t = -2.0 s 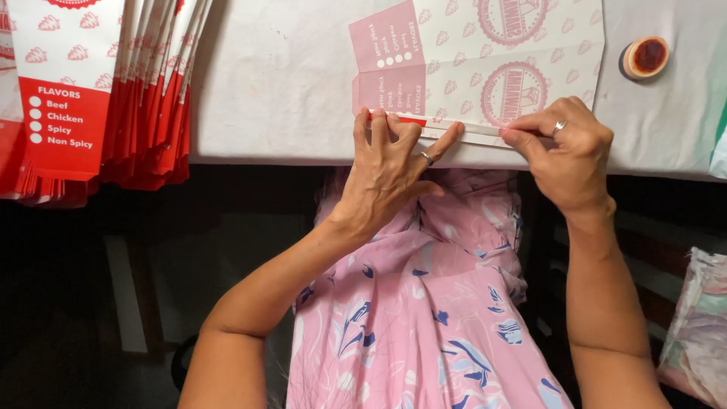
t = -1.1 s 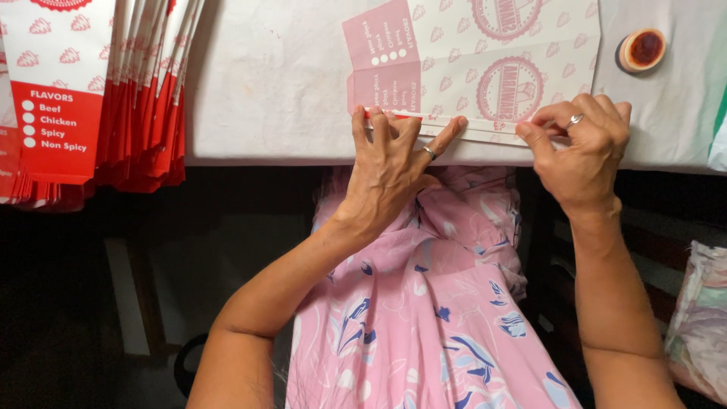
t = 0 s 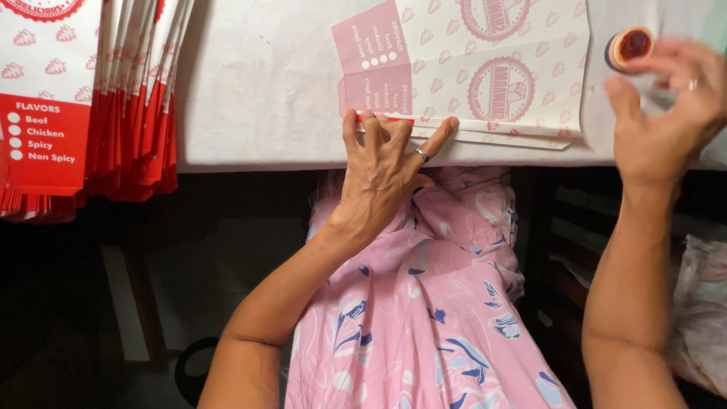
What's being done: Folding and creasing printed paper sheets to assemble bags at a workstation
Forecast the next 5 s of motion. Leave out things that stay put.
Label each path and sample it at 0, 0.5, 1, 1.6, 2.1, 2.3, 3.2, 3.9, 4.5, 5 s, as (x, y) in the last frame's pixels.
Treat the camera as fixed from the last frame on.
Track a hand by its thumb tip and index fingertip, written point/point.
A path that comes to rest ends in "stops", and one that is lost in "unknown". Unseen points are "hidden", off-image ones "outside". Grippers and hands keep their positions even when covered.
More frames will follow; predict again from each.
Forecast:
small round jar with red and cream top: (630, 49) (490, 126) (493, 135) (422, 120) (397, 116) (404, 111) hidden (334, 111) (307, 105) (307, 105)
left hand: (431, 186)/(454, 119) (430, 180)/(454, 117) (427, 178)/(454, 120) (429, 152)/(409, 108) (424, 150)/(412, 105) (432, 162)/(410, 102) (359, 103)/(365, 119) (326, 114)/(342, 98) (435, 154)/(440, 137) (459, 152)/(443, 113)
right hand: (617, 77)/(631, 65) (472, 133)/(483, 128) (472, 137)/(485, 135) (403, 127)/(412, 105) (385, 123)/(414, 60) (455, 141)/(468, 121) (470, 129)/(474, 132) (473, 124)/(477, 129) (469, 111)/(475, 121) (489, 12)/(492, 19)

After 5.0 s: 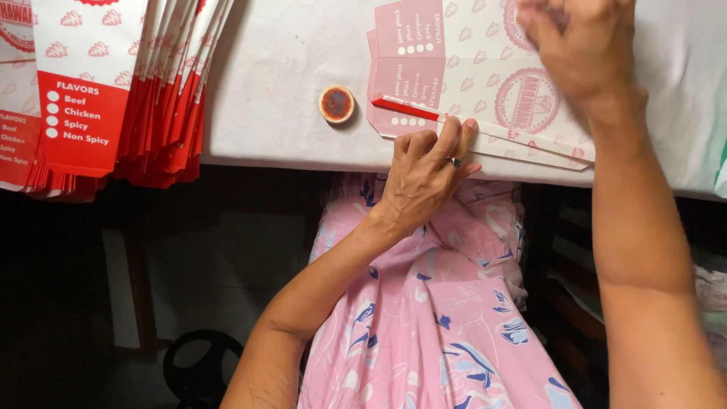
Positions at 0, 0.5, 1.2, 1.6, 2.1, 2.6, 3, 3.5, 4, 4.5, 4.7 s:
printed shawarma paper sheet: (498, 59) (493, 66) (494, 93) (497, 95) (498, 97) (499, 98) (497, 96) (498, 96) (497, 95) (499, 95) (504, 95)
left hand: (481, 162)/(469, 122) (481, 162)/(469, 120) (425, 130)/(432, 122) (417, 105)/(419, 115) (413, 103)/(417, 118) (422, 108)/(426, 115) (424, 111)/(434, 116) (426, 118)/(447, 119) (442, 135)/(449, 115) (472, 192)/(497, 124) (449, 166)/(456, 150)

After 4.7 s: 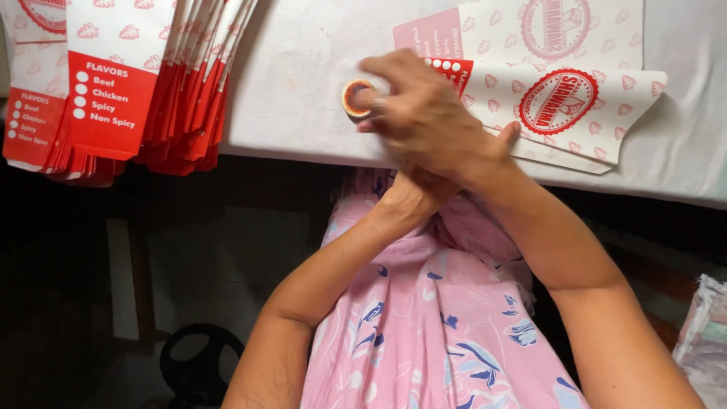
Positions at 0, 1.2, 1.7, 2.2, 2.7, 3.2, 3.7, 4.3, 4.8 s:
small round jar with red and cream top: (361, 100) (624, 70) (514, 61) (590, 149) (468, 62) (646, 59) (681, 71) (672, 70) (457, 73)
left hand: (465, 167)/(473, 151) (455, 138)/(517, 122) (478, 167)/(516, 124) (481, 168)/(519, 126) (466, 149)/(512, 129) (470, 143)/(519, 127) (476, 155)/(519, 127) (443, 156)/(518, 122) (467, 161)/(510, 140)
right hand: (367, 119)/(372, 104) (595, 73)/(610, 61) (495, 70)/(496, 51) (575, 149)/(591, 140) (450, 76)/(460, 63) (614, 63)/(636, 45) (586, 144)/(590, 151) (657, 82)/(674, 75) (437, 90)/(437, 71)

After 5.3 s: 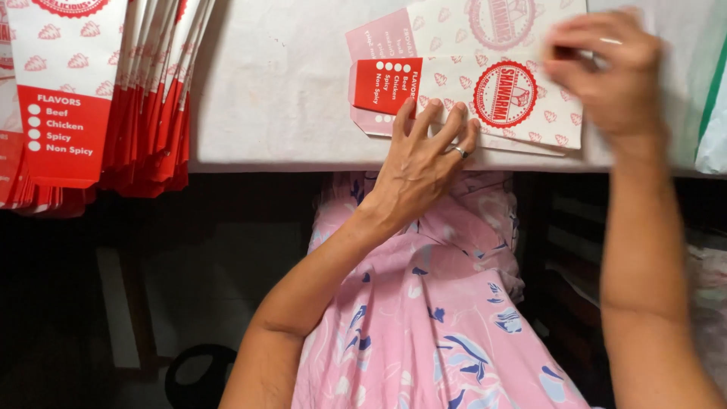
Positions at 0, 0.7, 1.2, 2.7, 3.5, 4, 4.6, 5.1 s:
printed shawarma paper sheet: (473, 91) (403, 37) outside (71, 68) stops
printed shawarma paper sheet: (469, 42) (469, 42) (469, 42) (473, 73) stops
small round jar with red and cream top: (563, 55) (630, 70) (635, 71) stops
left hand: (462, 144)/(473, 121) (380, 41)/(412, 3) (168, 68)/(59, 4) (412, 132)/(410, 127) stops
right hand: (547, 57)/(555, 37) (621, 76)/(632, 54) (609, 86)/(631, 70) (503, 136)/(508, 137) stops

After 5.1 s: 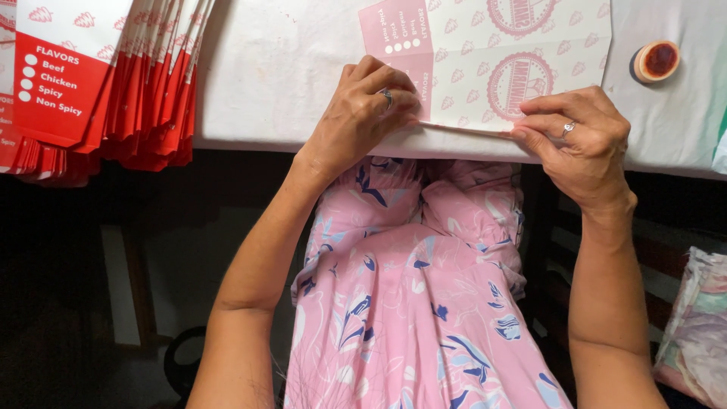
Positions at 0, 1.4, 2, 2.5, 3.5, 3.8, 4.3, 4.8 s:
left hand: (420, 111)/(418, 105) (413, 103)/(418, 101) (386, 100)/(378, 103) (388, 93)/(374, 100) (376, 87)/(391, 84) (406, 122)/(419, 103) (431, 150)/(439, 106) (441, 179)/(468, 110)
right hand: (511, 119)/(520, 123) (431, 111)/(441, 112) (432, 110)/(439, 113) (441, 105)/(455, 108) (438, 108)/(460, 107) (445, 108)/(467, 104) (467, 110)/(479, 105) (503, 117)/(514, 115)

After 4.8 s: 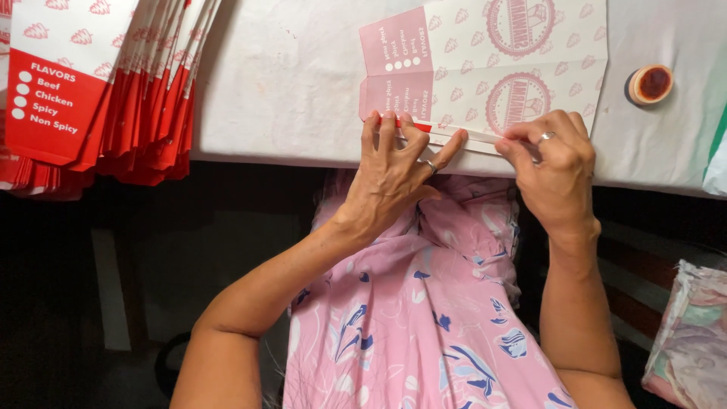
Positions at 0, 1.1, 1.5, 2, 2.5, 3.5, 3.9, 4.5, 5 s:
small round jar with red and cream top: (650, 85) (650, 85) (650, 85) (586, 121) (566, 154) (473, 136) (540, 145) (425, 120) hidden
left hand: (438, 195)/(465, 131) (437, 190)/(474, 131) (436, 190)/(473, 130) (440, 190)/(473, 131) (443, 185)/(474, 130) (452, 168)/(425, 108) (447, 170)/(430, 123) (450, 152)/(440, 115) (389, 116)/(380, 105)
right hand: (500, 138)/(511, 137) (520, 139)/(551, 139) (590, 150)/(590, 139) (561, 112)/(579, 115) (552, 147)/(563, 147) (455, 150)/(480, 110) (512, 154)/(546, 124) (471, 146)/(479, 137) (469, 143)/(481, 139)

